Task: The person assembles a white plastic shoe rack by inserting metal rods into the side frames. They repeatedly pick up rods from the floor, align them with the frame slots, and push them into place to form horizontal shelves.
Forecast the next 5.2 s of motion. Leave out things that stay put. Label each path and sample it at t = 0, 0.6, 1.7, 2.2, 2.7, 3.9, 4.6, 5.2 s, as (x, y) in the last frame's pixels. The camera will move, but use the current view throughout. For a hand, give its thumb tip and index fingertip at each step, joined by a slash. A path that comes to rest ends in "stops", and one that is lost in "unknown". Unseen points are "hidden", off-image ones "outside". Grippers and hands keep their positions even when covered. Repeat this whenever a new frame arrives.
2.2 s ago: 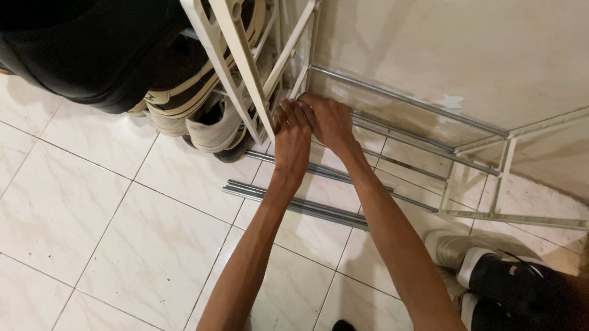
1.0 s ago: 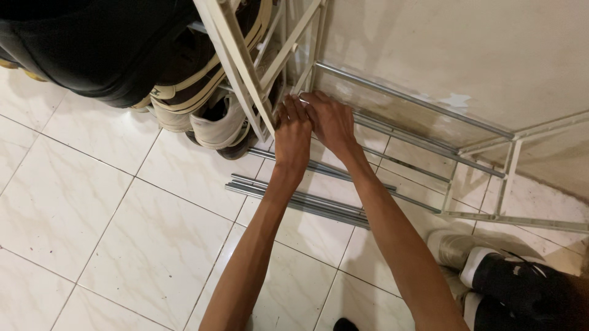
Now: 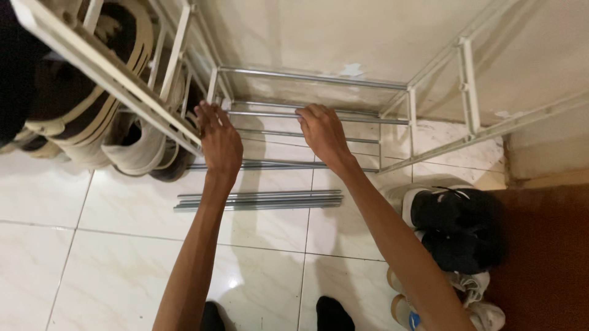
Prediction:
left hand: (228, 129)/(214, 106) (304, 131)/(303, 102) (397, 123)/(404, 113) (402, 120)/(402, 114) (403, 121)/(398, 115) (404, 118)/(406, 112) stops
right hand: (299, 118)/(297, 112) (364, 127)/(365, 118) (398, 143)/(410, 122) (400, 147)/(411, 123) stops

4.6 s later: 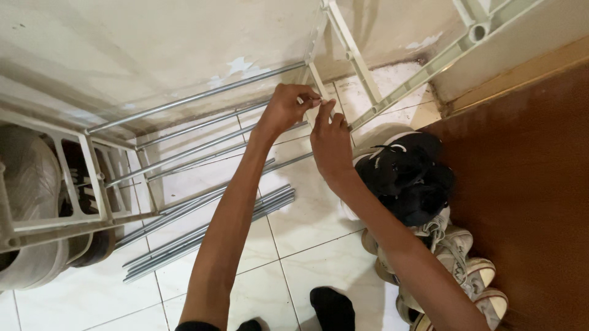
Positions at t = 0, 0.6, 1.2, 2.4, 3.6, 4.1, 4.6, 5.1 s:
metal rod: (216, 143) (218, 143) (216, 143) (215, 145) (222, 149) (224, 162) (237, 181) (241, 174)
left hand: (317, 103)/(317, 99) (318, 106)/(317, 100) (316, 108)/(315, 100) (307, 106)/(313, 100) (314, 107)/(310, 103) (318, 142)/(314, 135) (293, 177)/(286, 169) (292, 169)/(287, 164)
right hand: (329, 134)/(327, 106) (331, 135)/(330, 107) (329, 134)/(327, 106) (331, 130)/(329, 102) (314, 126)/(318, 111) (327, 141)/(329, 135) (337, 168)/(342, 160) (344, 162)/(345, 154)

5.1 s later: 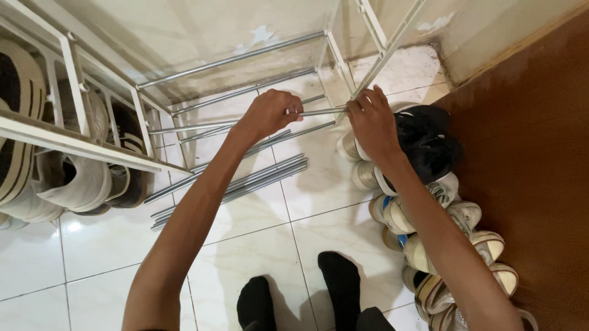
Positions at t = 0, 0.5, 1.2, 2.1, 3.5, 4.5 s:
metal rod: (256, 120) (265, 117) (241, 165) (212, 197) hidden hidden
bundle of metal rods: (230, 192) (230, 192) (230, 192) (230, 192) (226, 196) (206, 208)
left hand: (301, 118)/(297, 115) (319, 116)/(316, 109) (263, 161)/(265, 157) (215, 201)/(218, 190) (236, 214)/(212, 188) (215, 229)/(196, 204)
right hand: (348, 114)/(349, 106) (341, 117)/(337, 104) (314, 146)/(310, 141) (261, 177)/(256, 174) (239, 218)/(224, 184) (227, 220)/(211, 192)

